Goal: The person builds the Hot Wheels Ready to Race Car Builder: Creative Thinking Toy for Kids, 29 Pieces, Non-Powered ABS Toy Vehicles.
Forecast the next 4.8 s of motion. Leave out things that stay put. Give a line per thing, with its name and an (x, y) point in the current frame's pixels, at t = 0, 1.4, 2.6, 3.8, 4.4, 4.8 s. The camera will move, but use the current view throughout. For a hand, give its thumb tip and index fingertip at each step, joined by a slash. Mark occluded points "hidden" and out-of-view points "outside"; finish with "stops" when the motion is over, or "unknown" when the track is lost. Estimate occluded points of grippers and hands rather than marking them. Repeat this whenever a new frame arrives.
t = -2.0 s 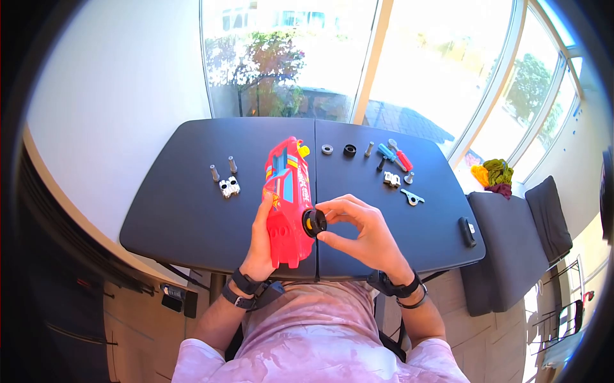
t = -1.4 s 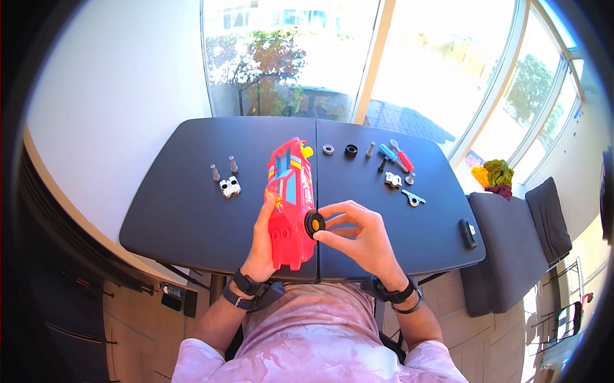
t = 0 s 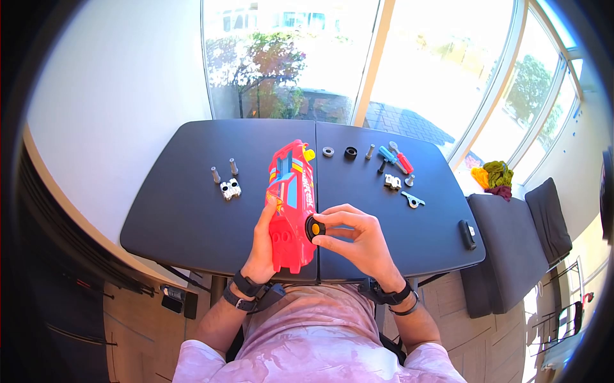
black screw: (382, 168) (382, 168) (319, 223) stops
right hand: (317, 241)/(314, 215) (389, 160)/(385, 152) (322, 231)/(331, 222) (344, 232)/(325, 220) (332, 235)/(321, 222) (327, 237)/(322, 221)

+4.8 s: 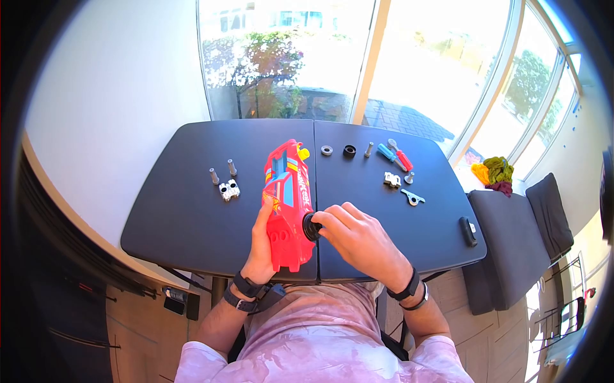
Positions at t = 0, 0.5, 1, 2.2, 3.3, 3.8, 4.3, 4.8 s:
large black wheel: (311, 227) (312, 226) (313, 228) (315, 235) (315, 236) (315, 235) (316, 238) (313, 231)
black screw: (316, 227) (315, 227) (318, 229) (320, 235) (318, 236) (320, 236) (320, 240) (317, 231)
small black tire: (349, 151) hidden hidden (314, 156) (310, 154) (310, 153) (312, 152) (306, 151)
gray wheel rim ring: (326, 150) (326, 150) (326, 150) (326, 150) (316, 153) (313, 152) (315, 152) (308, 152)
gray screw: (368, 149) (368, 149) (368, 149) (368, 149) (368, 149) (368, 149) (368, 149) (355, 147)
right hand: (325, 237)/(319, 220) (348, 156)/(346, 154) (351, 153)/(341, 141) (336, 138)/(340, 154) (319, 162)/(317, 145) (314, 159)/(318, 148) (318, 163)/(313, 138) (341, 141)/(342, 151)

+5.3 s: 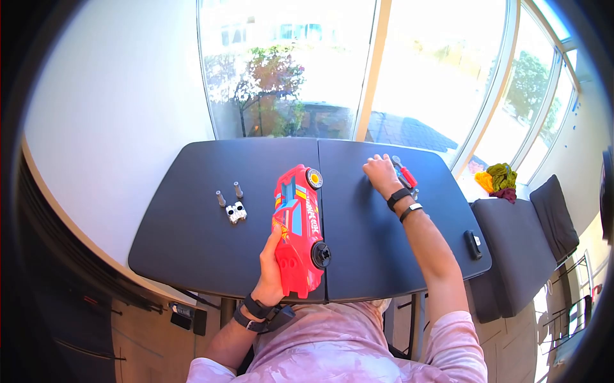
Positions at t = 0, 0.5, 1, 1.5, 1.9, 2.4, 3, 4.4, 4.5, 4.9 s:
red toy car body: (298, 230) (298, 230) (298, 231) (299, 231) (300, 231) (301, 233) (303, 233) (322, 231) (324, 231) (327, 229)
gray screw: (344, 170) (329, 171) (322, 176) (321, 179) (322, 180) (326, 182) (330, 183) hidden hidden hidden
left hand: (275, 225)/(300, 222) (275, 225)/(301, 221) (277, 226)/(304, 224) (278, 226)/(303, 225) (278, 225)/(303, 225) (281, 227)/(304, 228) (286, 228)/(305, 228) (302, 237)/(290, 211) (278, 230)/(268, 208) (229, 208)/(228, 204)
right hand: (373, 172)/(370, 172) (334, 170)/(338, 164) (329, 183)/(332, 172) (350, 187)/(336, 175) (345, 186)/(330, 176) (331, 189)/(331, 175) (331, 190)/(333, 177) (352, 240)/(335, 233) stops

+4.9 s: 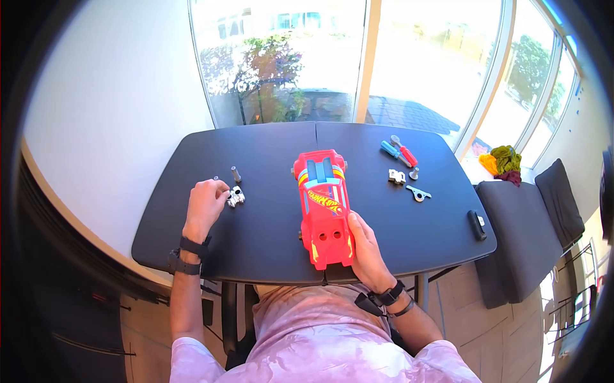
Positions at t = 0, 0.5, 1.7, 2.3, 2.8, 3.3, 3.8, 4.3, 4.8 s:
silver two-hole engine piece: (235, 196) (241, 194) (331, 233) stops
gray exhaust pipe screw: (236, 174) (236, 174) hidden hidden (301, 209) (325, 235) stops
left hand: (227, 192)/(226, 188) (238, 194)/(234, 191) (258, 186)/(258, 173) (235, 179)/(237, 177) (296, 216)/(298, 201) (326, 243)/(328, 226) (337, 249)/(337, 217) (327, 251)/(328, 229) (330, 246)/(326, 221)

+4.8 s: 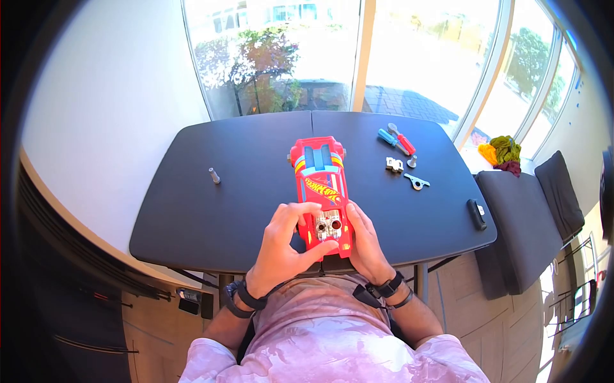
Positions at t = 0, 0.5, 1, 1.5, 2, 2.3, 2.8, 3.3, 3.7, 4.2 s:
left hand: (325, 235)/(320, 210) (332, 241)/(329, 205) (323, 239)/(323, 218) (322, 235)/(317, 213) (319, 234)/(317, 214) (321, 233)/(321, 213) (322, 237)/(317, 221) (321, 236)/(317, 220) (322, 238)/(319, 217) (223, 173)/(229, 163)

